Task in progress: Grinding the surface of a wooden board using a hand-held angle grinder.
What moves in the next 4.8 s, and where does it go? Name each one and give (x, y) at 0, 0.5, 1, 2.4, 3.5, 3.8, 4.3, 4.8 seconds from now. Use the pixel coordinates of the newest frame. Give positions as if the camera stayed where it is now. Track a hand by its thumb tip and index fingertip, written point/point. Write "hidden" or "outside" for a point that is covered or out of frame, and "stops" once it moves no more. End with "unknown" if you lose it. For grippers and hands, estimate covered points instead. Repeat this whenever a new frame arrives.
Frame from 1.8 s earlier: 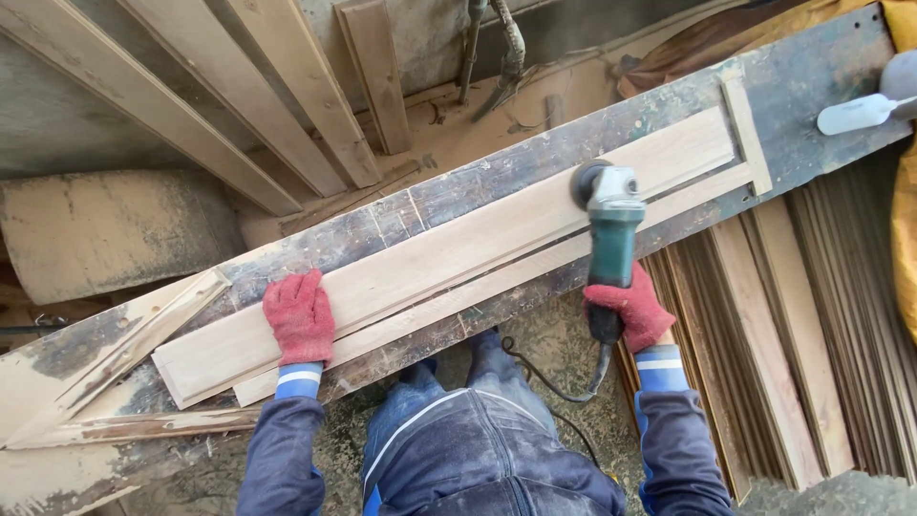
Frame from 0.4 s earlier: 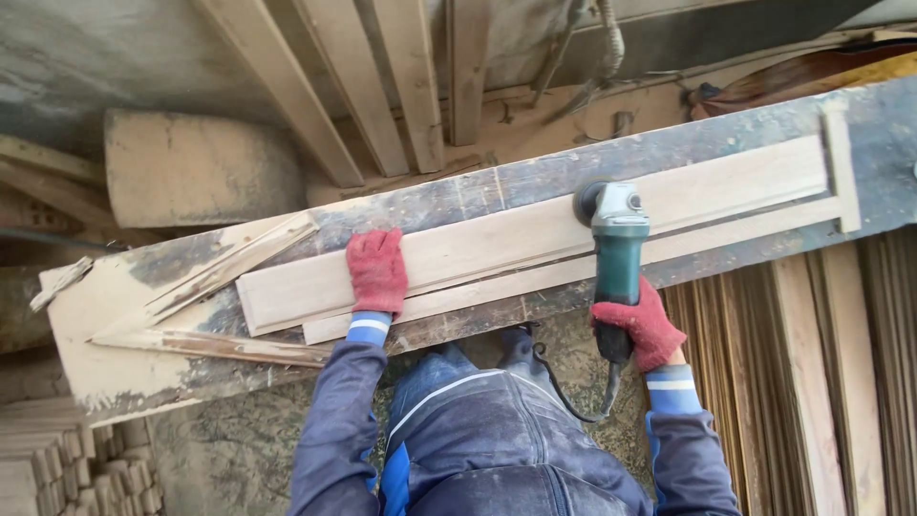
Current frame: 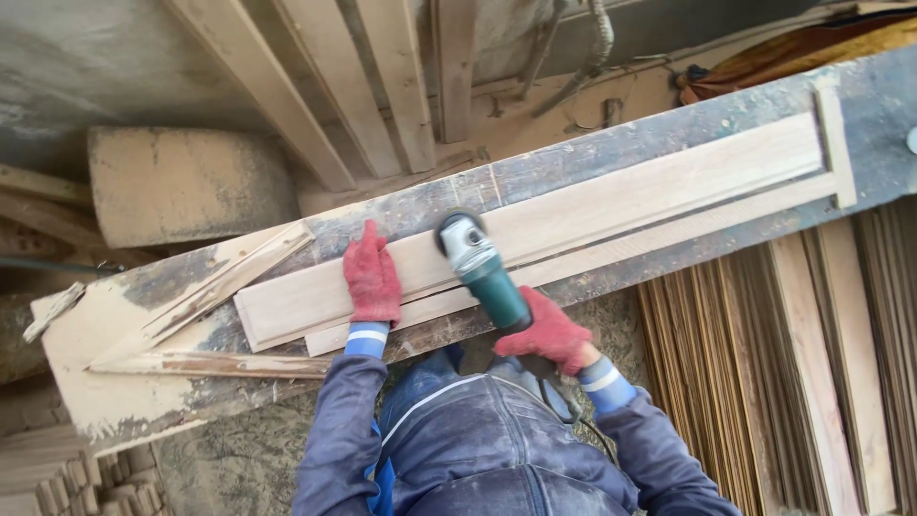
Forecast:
teal angle grinder: (490, 284) (671, 244) (848, 287) (898, 262) outside outside (852, 227) (658, 257)
wide pale wooden board: (537, 225) (496, 244) (502, 224) (402, 107) (499, 222) (486, 226) (549, 210) (569, 206)
left hand: (384, 255)/(374, 222) (412, 256)/(400, 234) (595, 249)/(590, 165) (315, 106)/(285, 115) (524, 243)/(520, 252) (579, 199)/(558, 165) (433, 243)/(408, 229) (294, 332)/(280, 329)
right hand: (487, 353)/(498, 306) (635, 282)/(654, 269) (801, 326)/(809, 308) (871, 318)/(843, 276) (914, 324)/(887, 284) (908, 328)/(880, 288) (838, 288)/(812, 251) (655, 326)/(637, 282)

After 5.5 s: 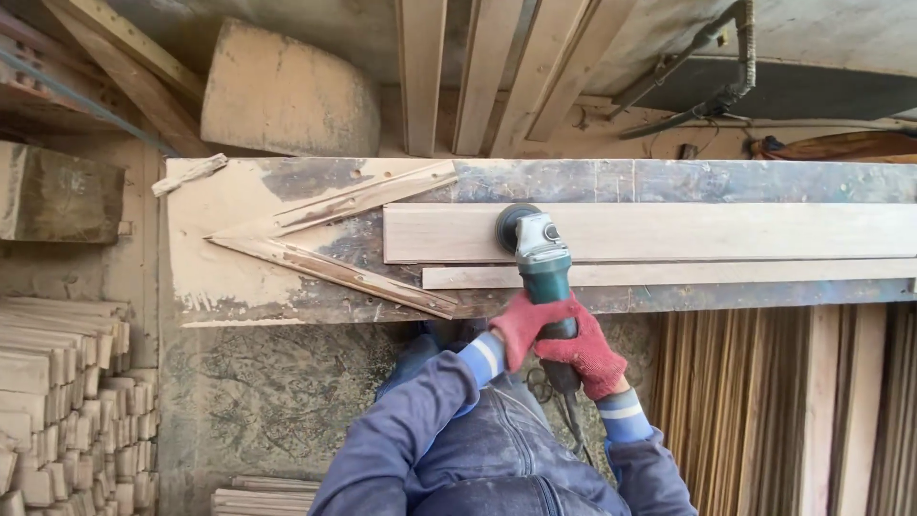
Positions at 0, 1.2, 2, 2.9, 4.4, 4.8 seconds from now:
teal angle grinder: (546, 281) (469, 276) (424, 279) (413, 265) (503, 270) (455, 270)
left hand: (584, 313)/(572, 300) (516, 296)/(498, 289) (454, 304)/(453, 294) (456, 284)/(445, 274) (535, 300)/(526, 287) (493, 298)/(484, 285)
right hand: (526, 355)/(540, 315) (433, 339)/(452, 306) (389, 350)/(409, 311) (368, 341)/(395, 301) (467, 330)/(490, 302) (418, 340)/(443, 297)

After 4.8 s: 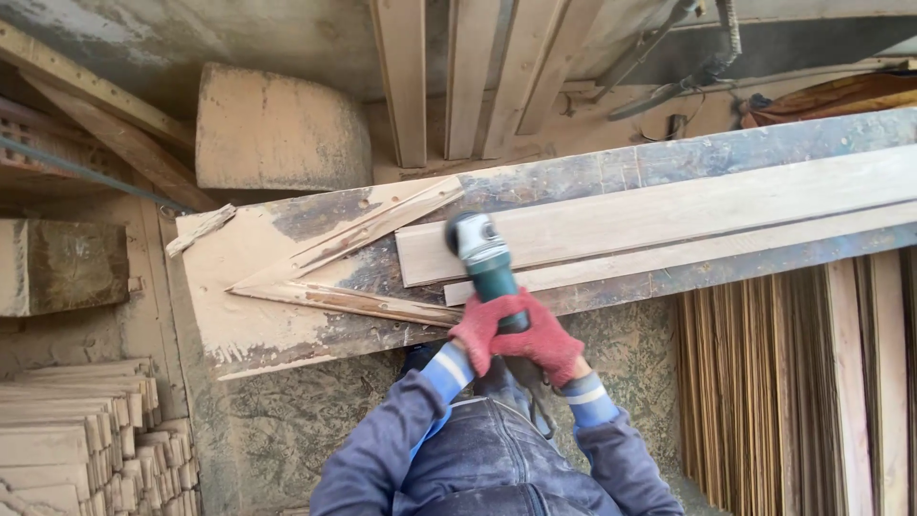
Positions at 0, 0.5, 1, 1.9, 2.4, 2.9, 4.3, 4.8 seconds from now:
teal angle grinder: (493, 280) (576, 265) (627, 257) (490, 281) (636, 254) (646, 251) (522, 266) (529, 262)
left hand: (534, 301)/(520, 290) (600, 290)/(593, 280) (658, 283)/(638, 270) (530, 294)/(511, 287) (669, 280)/(642, 266) (682, 275)/(654, 261) (560, 277)/(540, 269) (569, 275)/(551, 268)
right hand: (473, 356)/(488, 309) (556, 336)/(570, 299) (611, 317)/(627, 286) (480, 356)/(493, 311) (627, 316)/(640, 285) (640, 314)/(649, 283) (515, 341)/(523, 298) (527, 333)/(534, 292)

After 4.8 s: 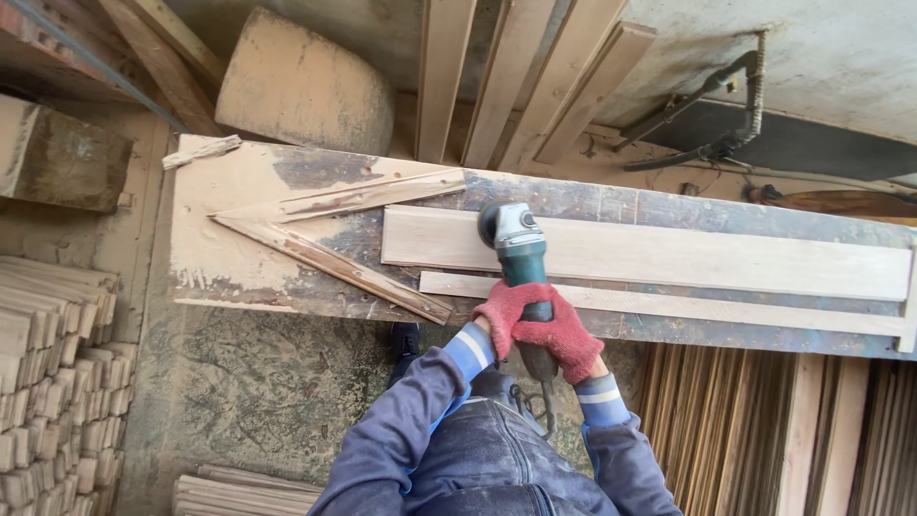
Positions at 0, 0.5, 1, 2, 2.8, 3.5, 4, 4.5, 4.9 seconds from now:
teal angle grinder: (523, 268) (460, 267) (600, 279) (435, 290) (540, 303) (584, 310) (548, 298) (580, 307) (480, 293)
left hand: (559, 291)/(543, 281) (491, 285)/(481, 279) (630, 307)/(610, 294) (478, 312)/(461, 300) (573, 331)/(555, 316) (607, 338)/(589, 321) (578, 333)/(557, 311) (612, 339)/(588, 320) (521, 318)/(502, 308)
right hand: (502, 335)/(521, 297) (440, 342)/(456, 295) (571, 339)/(591, 313) (414, 367)/(433, 323) (510, 370)/(529, 339) (552, 380)/(569, 351) (534, 374)/(547, 332) (556, 373)/(573, 338) (464, 366)/(483, 305)

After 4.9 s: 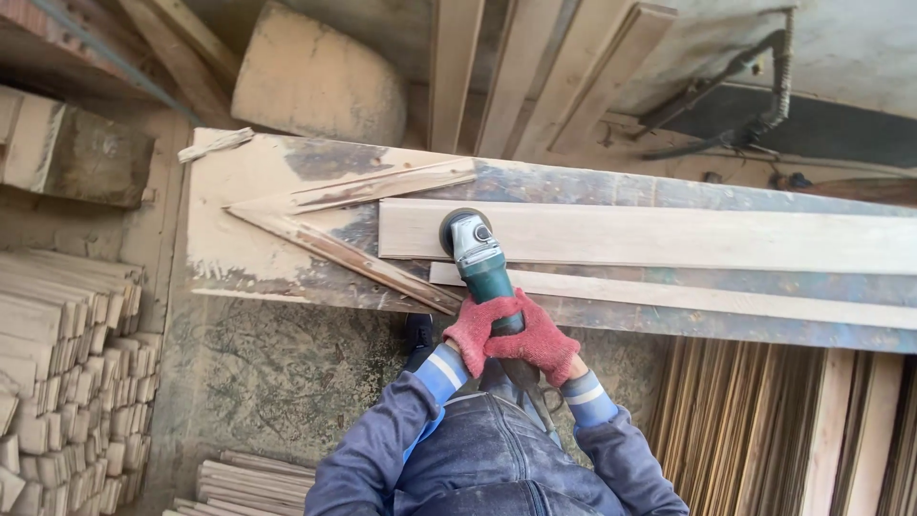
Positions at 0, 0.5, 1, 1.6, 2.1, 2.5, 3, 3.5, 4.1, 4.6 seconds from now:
teal angle grinder: (487, 280) (446, 274) (504, 278) (418, 276) (514, 247) (452, 244) (486, 249) (464, 254) (587, 261) (468, 256)
left hand: (529, 305)/(510, 295) (484, 289)/(468, 298) (537, 300)/(522, 289) (454, 290)/(446, 297) (543, 270)/(530, 263) (488, 267)/(477, 258) (515, 281)/(511, 266) (498, 277)/(489, 268) (622, 288)/(600, 278) (508, 279)/(496, 267)
right hand: (470, 352)/(490, 292) (432, 347)/(448, 287) (478, 347)/(498, 306) (418, 349)/(434, 286) (483, 319)/(505, 280) (435, 319)/(445, 283) (447, 318)/(466, 280) (447, 330)/(463, 279) (562, 325)/(577, 295) (442, 332)/(455, 297)

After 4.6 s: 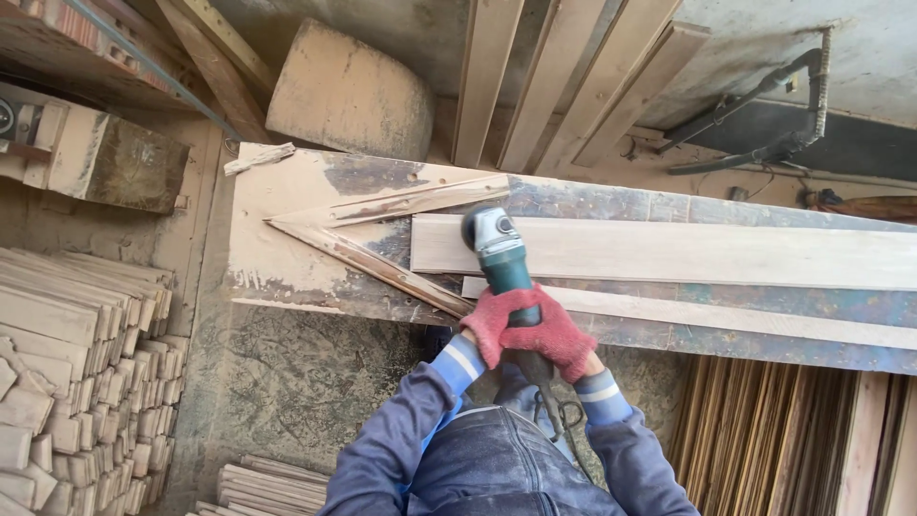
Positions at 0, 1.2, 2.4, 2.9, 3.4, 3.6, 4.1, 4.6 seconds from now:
teal angle grinder: (506, 271) (693, 280) (664, 277) (677, 273) (687, 278) (639, 274) (737, 285) (667, 280)
left hand: (545, 294)/(530, 281) (700, 323)/(682, 290) (686, 301)/(669, 293) (716, 301)/(682, 285) (728, 308)/(690, 296) (677, 299)/(637, 287) (767, 315)/(734, 298) (697, 309)/(670, 293)
right hand: (483, 349)/(495, 314) (673, 341)/(688, 312) (642, 342)/(656, 309) (665, 338)/(677, 307) (666, 342)/(679, 312) (637, 349)/(644, 308) (716, 345)/(731, 319) (651, 347)/(664, 314)

